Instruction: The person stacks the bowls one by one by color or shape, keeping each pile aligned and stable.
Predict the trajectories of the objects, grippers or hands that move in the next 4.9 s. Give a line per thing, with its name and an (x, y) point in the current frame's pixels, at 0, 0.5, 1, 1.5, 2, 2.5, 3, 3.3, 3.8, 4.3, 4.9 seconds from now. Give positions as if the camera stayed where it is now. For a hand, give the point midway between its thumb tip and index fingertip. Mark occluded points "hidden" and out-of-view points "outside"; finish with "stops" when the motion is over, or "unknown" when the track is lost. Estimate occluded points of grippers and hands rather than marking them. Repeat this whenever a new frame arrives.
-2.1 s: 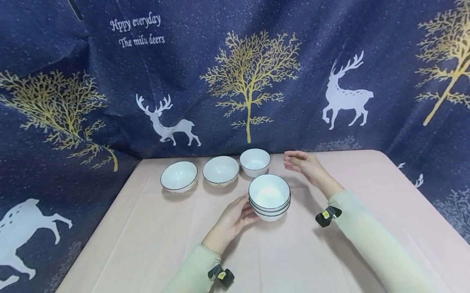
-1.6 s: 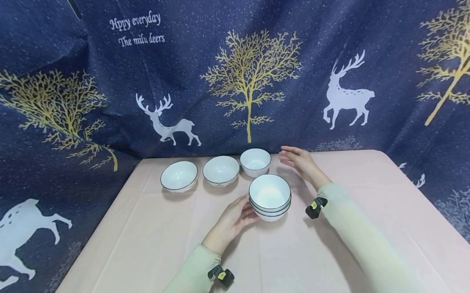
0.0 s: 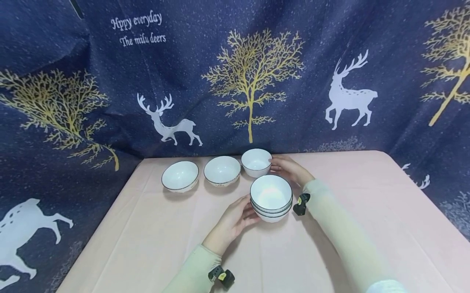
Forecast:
deep white bowl with dark rim: (256, 162) (256, 162) (256, 161) (256, 164) (258, 163) (263, 161) (268, 158) (269, 157) stops
right hand: (270, 160) (269, 161) (269, 161) (271, 160) (272, 161) (276, 159) (282, 157) (284, 155) (287, 152) stops

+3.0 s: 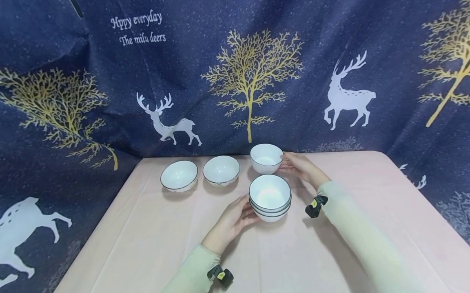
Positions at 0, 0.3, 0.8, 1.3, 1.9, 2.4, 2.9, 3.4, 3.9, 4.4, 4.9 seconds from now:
deep white bowl with dark rim: (267, 158) (268, 157) (270, 155) (270, 155) (270, 157) (270, 162) (271, 169) (269, 177) (267, 183) stops
right hand: (281, 156) (283, 155) (286, 152) (287, 151) (286, 151) (288, 155) (288, 161) (285, 167) (283, 171) stops

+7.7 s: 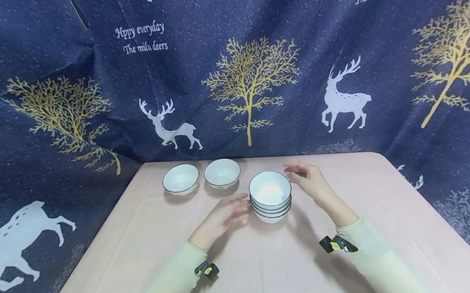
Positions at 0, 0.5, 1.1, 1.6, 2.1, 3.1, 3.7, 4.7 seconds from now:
left hand: (246, 200) (234, 191) (212, 178) (199, 169) (198, 165) stops
right hand: (286, 169) (277, 159) (247, 154) (225, 158) (231, 160) (237, 174) (238, 176) (238, 178)

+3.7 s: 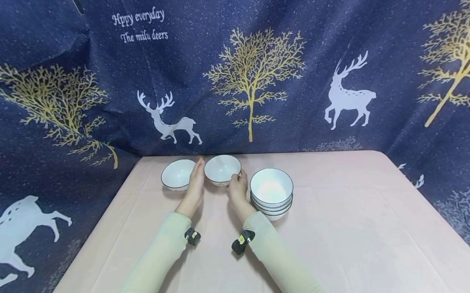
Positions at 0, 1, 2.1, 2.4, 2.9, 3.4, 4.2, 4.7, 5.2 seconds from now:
shallow white bowl with dark rim: (222, 170) (222, 174) (218, 179) (217, 181) (216, 189) (218, 197) stops
left hand: (200, 160) (200, 161) (196, 163) (195, 166) (195, 171) (195, 177) (195, 178) (183, 169) (156, 164)
right hand: (238, 172) (238, 175) (236, 180) (236, 182) (236, 189) (238, 197) stops

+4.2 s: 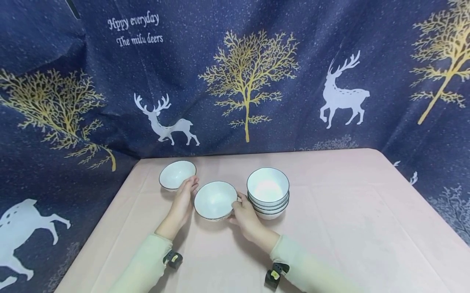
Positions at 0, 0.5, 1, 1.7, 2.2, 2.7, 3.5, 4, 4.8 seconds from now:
shallow white bowl with dark rim: (177, 175) (177, 175) (177, 175) (178, 176) (178, 177) (178, 177) (177, 176) (180, 172) (191, 173)
left hand: (192, 178) (180, 170) (153, 166) (159, 180) (159, 182) (160, 183) (160, 184) (162, 179) (173, 178)

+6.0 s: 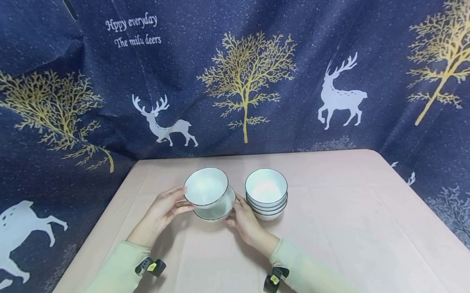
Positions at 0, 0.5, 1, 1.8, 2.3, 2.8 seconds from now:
shallow white bowl with dark rim: (206, 188) (209, 191) (211, 194) (213, 197) (213, 198) hidden

